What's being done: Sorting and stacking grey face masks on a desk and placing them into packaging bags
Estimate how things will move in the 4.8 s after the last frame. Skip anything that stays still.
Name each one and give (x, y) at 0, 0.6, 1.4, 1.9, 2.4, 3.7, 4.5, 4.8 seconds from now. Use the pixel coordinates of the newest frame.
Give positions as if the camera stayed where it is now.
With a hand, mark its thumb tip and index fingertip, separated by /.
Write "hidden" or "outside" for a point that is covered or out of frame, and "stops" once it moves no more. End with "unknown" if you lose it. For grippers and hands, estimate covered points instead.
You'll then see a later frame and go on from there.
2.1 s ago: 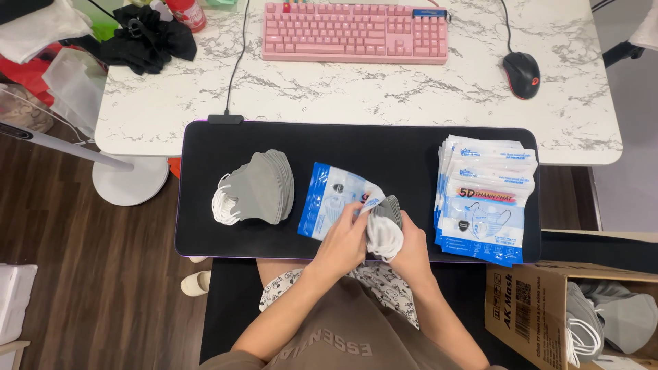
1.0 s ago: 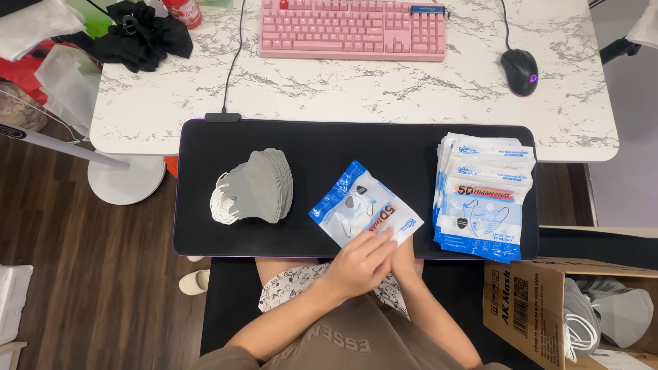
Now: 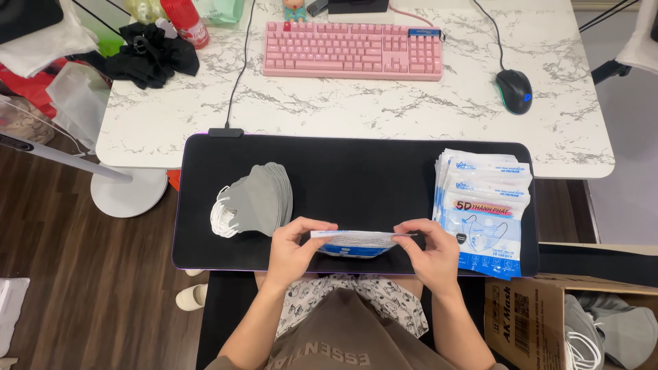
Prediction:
blue and white mask packaging bag: (355, 243) (355, 241) (349, 245) (345, 251) (352, 254) (205, 113) stops
small stack of grey face masks: hidden hidden hidden hidden hidden (250, 203) (355, 227) (355, 224)
left hand: (334, 235)/(330, 228) (339, 236)/(336, 237) (344, 239)/(342, 240) (350, 246)/(346, 251) (345, 281)/(342, 242) (236, 184)/(236, 184) (351, 209)/(351, 203) (280, 197)/(274, 186)
right hand: (394, 236)/(404, 226) (379, 239)/(378, 240) (357, 245)/(360, 233) (350, 243)/(357, 248) (412, 226)/(408, 226) (367, 217)/(351, 205) (357, 225)/(347, 213) (358, 216)/(348, 204)

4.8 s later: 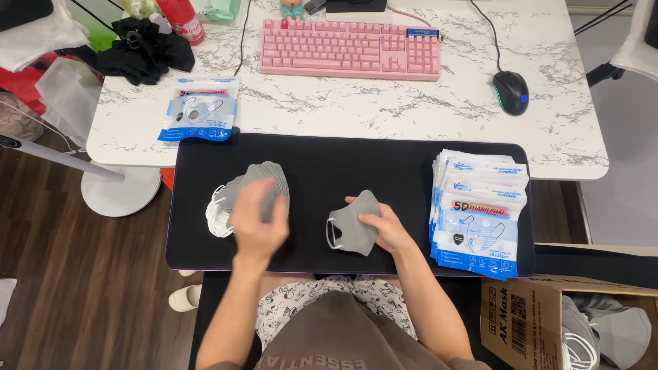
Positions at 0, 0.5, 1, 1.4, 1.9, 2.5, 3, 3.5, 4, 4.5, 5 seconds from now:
grey face mask: hidden hidden (258, 198) (257, 202) (321, 224) (357, 216) (358, 212) hidden hidden hidden hidden
grey face mask: hidden hidden hidden hidden hidden hidden hidden hidden (260, 200) (258, 201) (293, 215)
left hand: (279, 195)/(273, 183) (255, 189)/(247, 171) (255, 190)/(245, 171) (251, 189)/(243, 179) (305, 213)/(304, 210) (352, 196)/(354, 190) (350, 194)/(351, 189) (317, 195)/(318, 185) (256, 195)/(245, 176) (249, 187)/(241, 182) (281, 202)/(279, 197)
right hand: (357, 215)/(347, 202) (366, 203)/(350, 182) (376, 192)/(345, 185) (363, 200)/(344, 188) (368, 197)/(346, 189) (366, 209)/(352, 199) (362, 211)/(353, 198) (359, 204)/(349, 194) stops

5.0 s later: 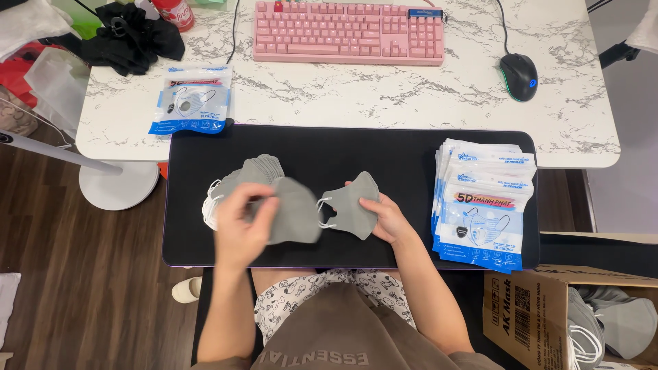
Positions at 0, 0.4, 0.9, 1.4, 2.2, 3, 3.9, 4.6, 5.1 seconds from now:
grey face mask: (288, 212) (360, 210) (360, 206) (361, 205) hidden hidden hidden hidden hidden
grey face mask: hidden hidden hidden hidden (256, 195) (292, 222) (359, 206) hidden hidden
left hand: (276, 198)/(273, 193) (355, 195)/(357, 187) (351, 189)/(351, 181) (350, 187)/(352, 182) (252, 188)/(239, 165) (281, 196)/(282, 191) (353, 184)/(353, 181) (256, 179)/(256, 167) (249, 184)/(239, 168)

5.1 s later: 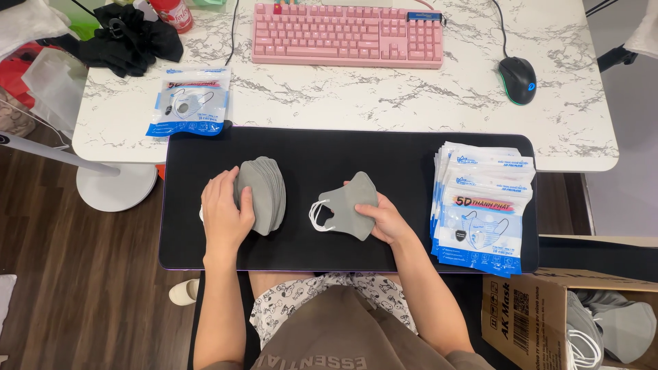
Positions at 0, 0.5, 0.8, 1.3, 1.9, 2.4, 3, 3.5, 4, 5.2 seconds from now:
small stack of grey face masks: (349, 206) (349, 205) (354, 205) (358, 207) (360, 204) (350, 205) (349, 205) (352, 204) (362, 205) (349, 206)
grey face mask: (255, 197) (247, 196) (305, 210) (357, 207) (360, 204) hidden hidden hidden hidden hidden
grey face mask: hidden hidden hidden hidden hidden (255, 197) (251, 198) (299, 209) (361, 205) hidden
left hand: (246, 187)/(237, 170) (225, 179)/(225, 181) (292, 189)/(294, 183) (351, 189)/(350, 182) (353, 192)/(352, 177) (243, 184)/(237, 165) (247, 183)/(235, 172) (287, 191)/(290, 186) (352, 185)/(351, 180) (250, 184)/(240, 169)
right hand: (352, 205)/(345, 189) (353, 206)/(345, 188) (355, 205)/(348, 189) (362, 200)/(355, 195) (359, 204)/(353, 190) (355, 202)/(349, 187) (353, 202)/(348, 189) (355, 201)/(348, 186) (372, 185)/(356, 182) (355, 201)/(349, 187)

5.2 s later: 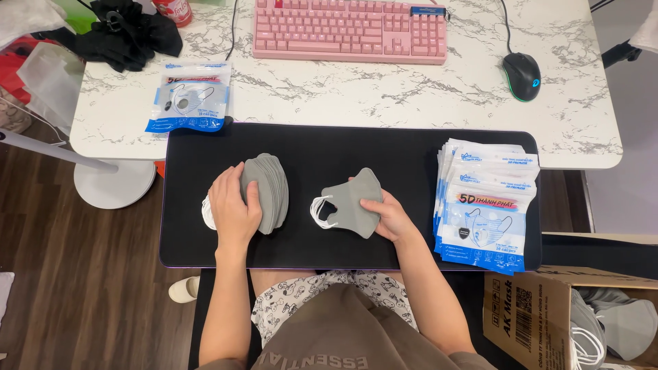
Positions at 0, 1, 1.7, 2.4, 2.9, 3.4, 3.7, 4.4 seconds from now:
grey face mask: (258, 195) (255, 196) (361, 206) hidden hidden hidden hidden hidden
grey face mask: hidden hidden hidden hidden hidden (258, 194) (256, 194) (344, 216)
left hand: (252, 181)/(242, 166) (242, 179)/(243, 175) (356, 185)/(355, 179) (331, 187)/(330, 172) (251, 176)/(250, 161) (250, 176)/(240, 163) (248, 171)/(236, 165) (345, 189)/(344, 183)
right hand: (358, 199)/(353, 184) (358, 199)/(352, 185) (372, 189)/(358, 186) (360, 199)/(354, 185) stops

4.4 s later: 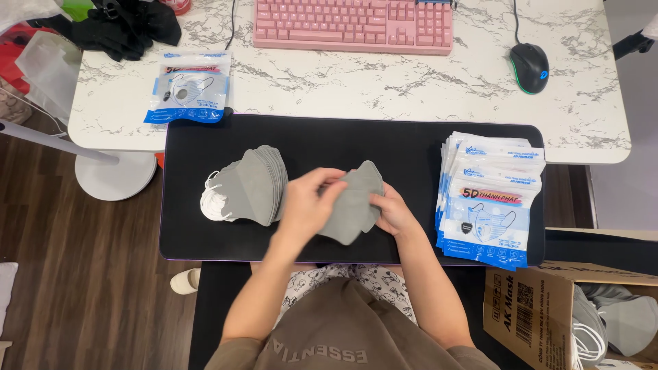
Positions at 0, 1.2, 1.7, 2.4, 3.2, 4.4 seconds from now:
grey face mask: (344, 210) (364, 197) hidden hidden hidden hidden
grey face mask: hidden hidden hidden (256, 184) (364, 199) hidden
left hand: (345, 182)/(344, 176) (361, 179)/(359, 168) (264, 169)/(265, 152) (240, 164)/(237, 156) (358, 180)/(358, 171) (259, 175)/(252, 156)

